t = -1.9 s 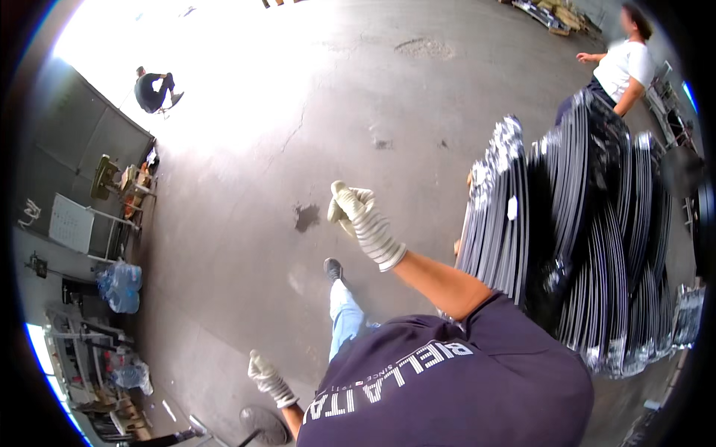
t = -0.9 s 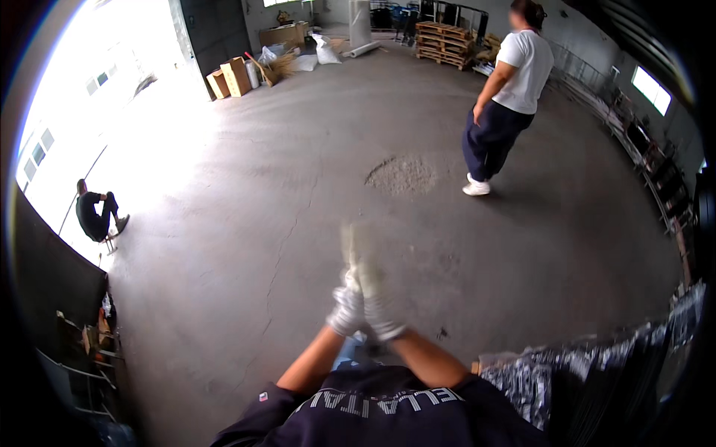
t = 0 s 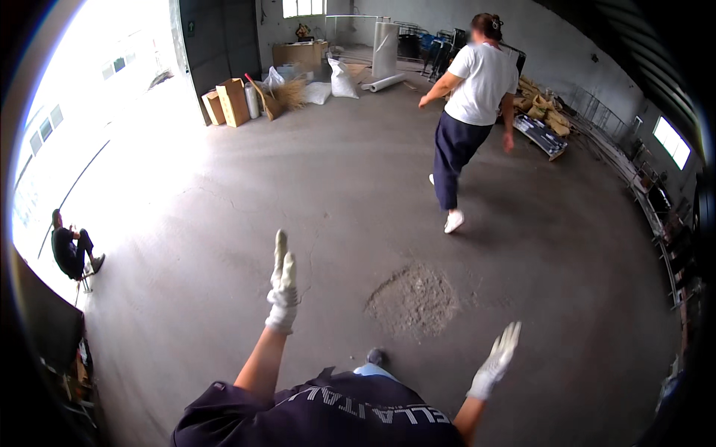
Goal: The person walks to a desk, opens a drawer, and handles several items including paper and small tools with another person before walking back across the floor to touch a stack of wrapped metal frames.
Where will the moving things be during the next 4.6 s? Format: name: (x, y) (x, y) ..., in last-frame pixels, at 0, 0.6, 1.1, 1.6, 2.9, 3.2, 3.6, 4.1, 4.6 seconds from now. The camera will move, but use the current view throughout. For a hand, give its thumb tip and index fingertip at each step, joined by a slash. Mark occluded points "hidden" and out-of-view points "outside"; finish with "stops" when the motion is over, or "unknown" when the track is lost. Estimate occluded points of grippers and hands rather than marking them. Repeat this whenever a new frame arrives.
left hand: (289, 258)/(280, 235) (270, 138)/(265, 137) (275, 105)/(269, 108) (328, 74)/(322, 73) (348, 54)/(347, 55) (342, 59)/(339, 61) (366, 46)/(363, 46) (364, 37)/(363, 38) (343, 46)/(344, 45)
right hand: (514, 347)/(517, 324) (448, 138)/(451, 139) (420, 113)/(425, 116) (348, 68)/(348, 67) (389, 60)/(389, 62) (408, 73)/(408, 78) (405, 56)/(404, 59) (370, 40)/(368, 40) (387, 49)/(385, 49)

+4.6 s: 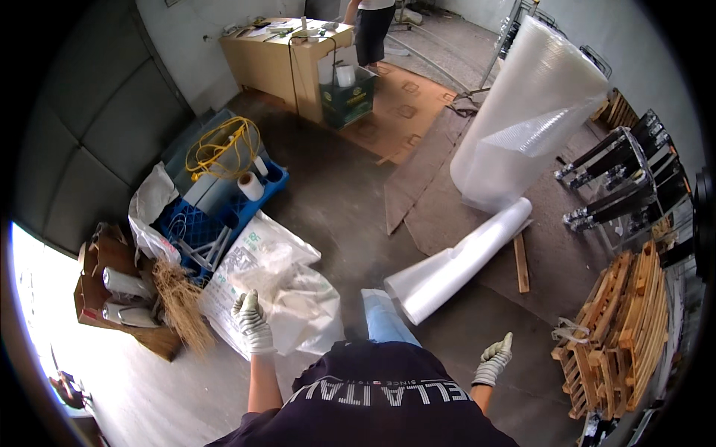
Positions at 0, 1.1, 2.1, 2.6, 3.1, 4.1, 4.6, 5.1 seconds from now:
left hand: (249, 290)/(250, 303) (356, 28)/(359, 26) (379, 12)/(377, 13) (354, 20)/(352, 26) (348, 14)/(345, 20) (351, 16)/(349, 21) stops
right hand: (515, 333)/(502, 353) (440, 62)/(434, 68) (382, 13)/(378, 15) (377, 20)/(373, 26) (359, 22)/(355, 27) (356, 22)/(354, 27) (352, 21)/(348, 25) (347, 31)/(345, 34)

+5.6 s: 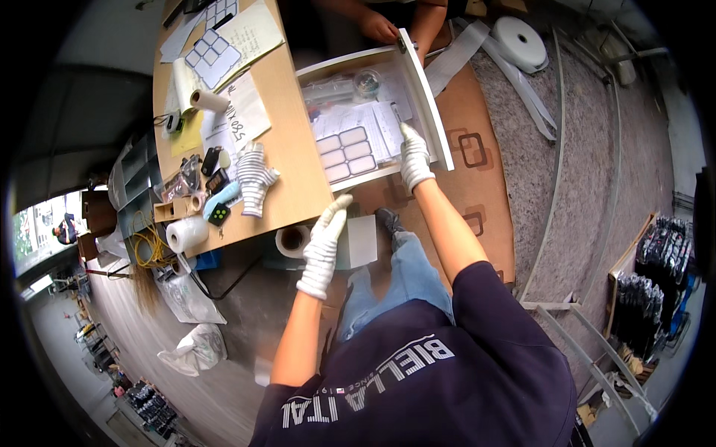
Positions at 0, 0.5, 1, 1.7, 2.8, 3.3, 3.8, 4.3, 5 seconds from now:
folded white paper slip: (387, 127) (387, 127) (388, 104) (403, 105) (347, 173) (368, 177) (372, 176) (372, 184) (331, 195)
left hand: (341, 214)/(346, 200) (355, 201)/(362, 192) (356, 213)/(364, 204) (364, 216)/(371, 210) (346, 180)/(350, 174) (352, 178)/(361, 178) (345, 185)/(356, 181) (365, 187)/(362, 180) (330, 205)/(329, 203)
right hand: (403, 123)/(399, 123) (401, 108)/(399, 113) (387, 120)/(392, 111) (413, 129)/(411, 122) (414, 194)/(400, 192) (386, 185)/(380, 173) (385, 186)/(379, 176) (379, 190)/(374, 181) (346, 207)/(346, 201)

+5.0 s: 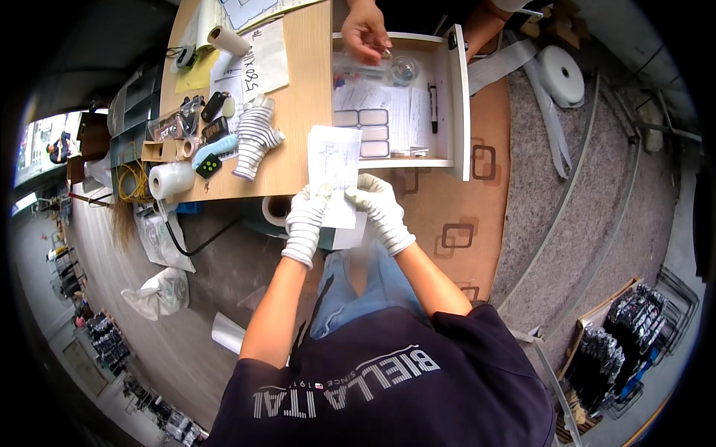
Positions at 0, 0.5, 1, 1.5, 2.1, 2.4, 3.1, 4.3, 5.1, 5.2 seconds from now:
folded white paper slip: (333, 174) (340, 175) (345, 189) (318, 185) (312, 183) (319, 186) (326, 187) (306, 195) (326, 189) (328, 189)
left hand: (329, 185)/(328, 181) (332, 186)/(333, 181) (336, 207)/(330, 193) (298, 192)/(303, 183) (298, 199)/(297, 186) (305, 197)/(300, 181) (292, 182)/(286, 178) (267, 188)/(269, 183) (310, 208)/(280, 178) (313, 209)/(281, 180)
right hand: (346, 192)/(347, 184) (384, 113)/(392, 107) (355, 150)/(352, 141) (347, 150)/(348, 133) (345, 129)/(344, 127) (344, 163)/(343, 156) (353, 169)/(351, 161) (327, 181)/(323, 190) (355, 172)/(349, 177) (357, 171)/(355, 173)

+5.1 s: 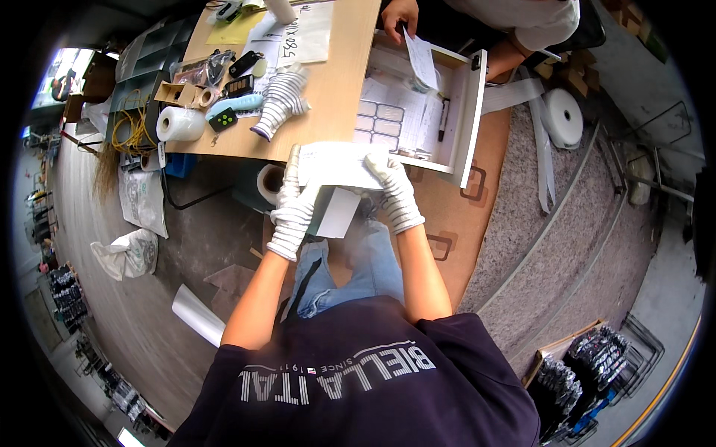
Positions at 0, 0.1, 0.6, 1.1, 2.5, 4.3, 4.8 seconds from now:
folded white paper slip: (338, 165) (340, 166) (324, 156) (297, 163) (308, 152) (295, 181) (254, 166)
white paper sheet: (421, 60) (421, 60) (421, 60) (333, 142) (311, 147) hidden hidden
left hand: (319, 180)/(296, 145) (321, 182)/(297, 147) (293, 173)/(295, 161) (291, 168)/(292, 158) (288, 154)/(279, 141) (280, 189)/(287, 187) (246, 189)/(249, 185)
right hand: (370, 155)/(362, 160) (371, 156)/(367, 158) (394, 127)/(375, 131) (350, 135)/(360, 121) (334, 147)/(333, 134) (325, 178)/(323, 176) (313, 146)/(312, 145)

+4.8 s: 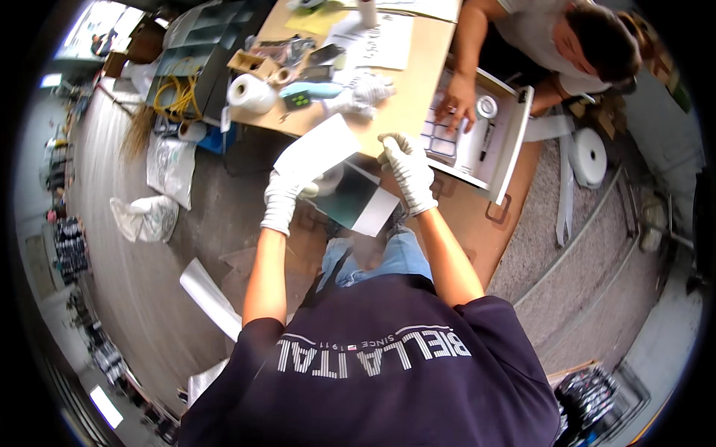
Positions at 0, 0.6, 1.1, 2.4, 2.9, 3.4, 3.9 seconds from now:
folded white paper slip: (317, 150) (305, 176) (301, 187) (362, 120) (348, 132) (365, 117) (362, 117)
loose striped work glove: (360, 94) (360, 94) (360, 94) (381, 130) (374, 138) (392, 125) (407, 129)
left hand: (306, 170)/(307, 167) (280, 174)/(282, 172) (281, 188)/(286, 187) (347, 139)/(364, 138) (344, 146)/(347, 141) (360, 137)/(363, 133) (352, 141)/(355, 140)
right hand: (385, 142)/(382, 141) (325, 159)/(323, 153) (323, 159)/(322, 158) (367, 158)/(367, 137) (367, 141)/(373, 133) (396, 129)/(401, 125) (411, 134)/(415, 138)

